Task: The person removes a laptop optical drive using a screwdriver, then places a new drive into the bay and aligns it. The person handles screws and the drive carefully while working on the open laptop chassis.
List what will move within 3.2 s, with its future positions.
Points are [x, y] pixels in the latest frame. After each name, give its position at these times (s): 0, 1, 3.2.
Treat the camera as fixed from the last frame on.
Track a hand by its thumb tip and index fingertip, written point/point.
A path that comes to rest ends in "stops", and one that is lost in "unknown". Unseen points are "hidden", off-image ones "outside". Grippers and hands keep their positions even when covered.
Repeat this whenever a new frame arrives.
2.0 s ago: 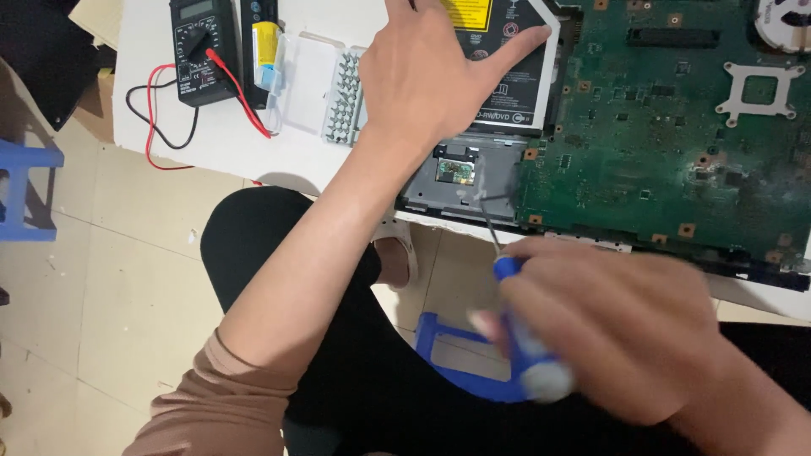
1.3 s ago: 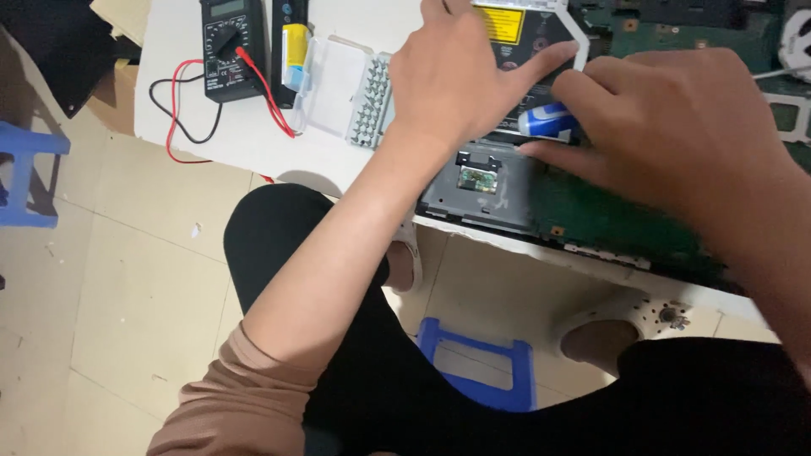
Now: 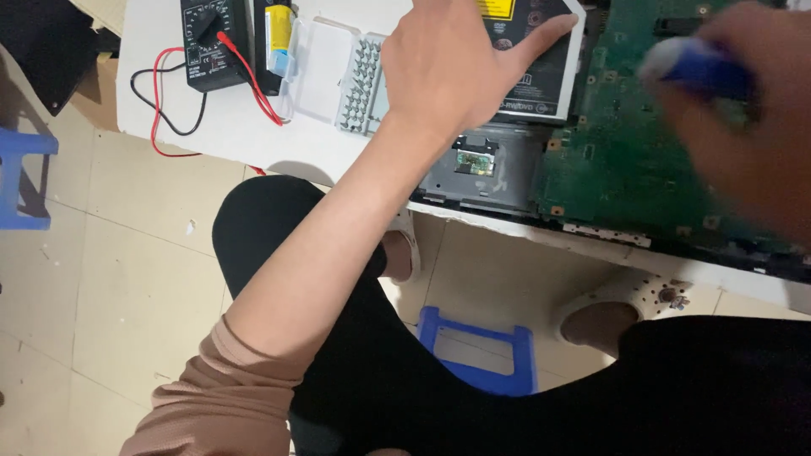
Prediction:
blue-handled screwdriver: [720, 72] outside outside
optical drive with yellow label: [522, 51] [522, 51] [751, 302]
open laptop chassis with green motherboard: [640, 114] [640, 114] [646, 85]
left hand: [566, 30]/outside [566, 13]/outside [501, 0]/outside
right hand: [649, 101]/[678, 49] [732, 101]/outside [798, 247]/[758, 247]

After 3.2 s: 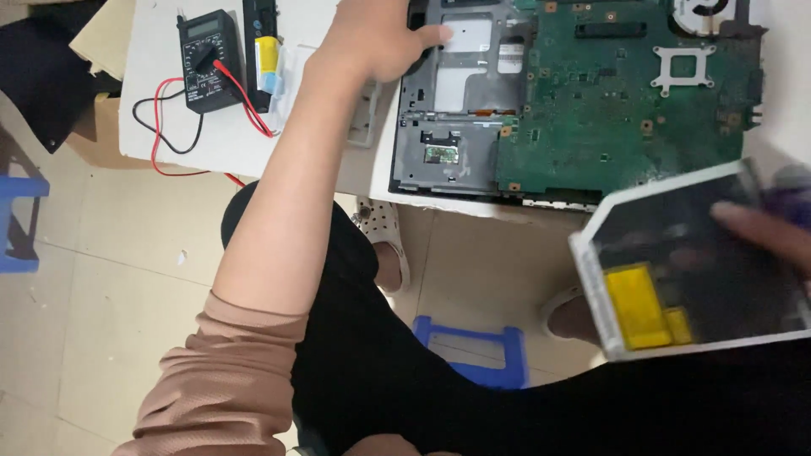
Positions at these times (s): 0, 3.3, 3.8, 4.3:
optical drive with yellow label: [691, 263] hidden outside outside
open laptop chassis with green motherboard: [577, 89] [680, 85] [670, 97] [660, 111]
left hand: [447, 28]/outside [622, 194]/[635, 176] [526, 78]/[476, 7] [523, 79]/[466, 37]

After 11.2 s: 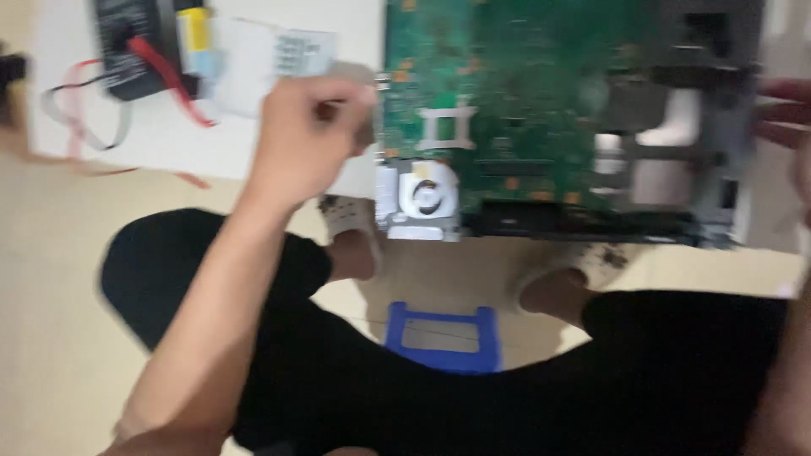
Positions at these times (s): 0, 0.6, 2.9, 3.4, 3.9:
open laptop chassis with green motherboard: [564, 108] [550, 109] [526, 104] [532, 104] [557, 108]
left hand: [372, 94]/[378, 115] [390, 121]/[379, 98] [373, 85]/[387, 89] [381, 87]/[376, 97] [387, 94]/[372, 114]
right hand: [795, 101]/[764, 87] outside/[784, 116] unknown

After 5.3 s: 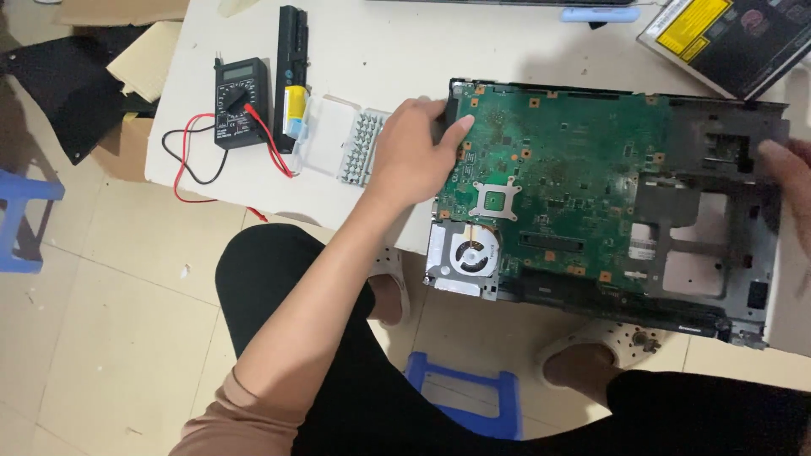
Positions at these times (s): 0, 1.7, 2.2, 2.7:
left hand: [470, 119]/[453, 118] [469, 119]/[470, 108] [472, 117]/[438, 156] [484, 119]/[445, 161]

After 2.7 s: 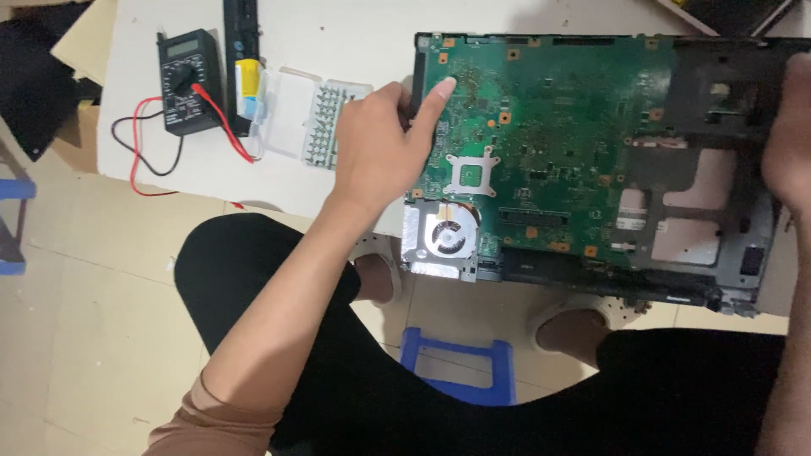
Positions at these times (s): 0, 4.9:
left hand: [448, 87]/[410, 138] [458, 78]/[417, 120]

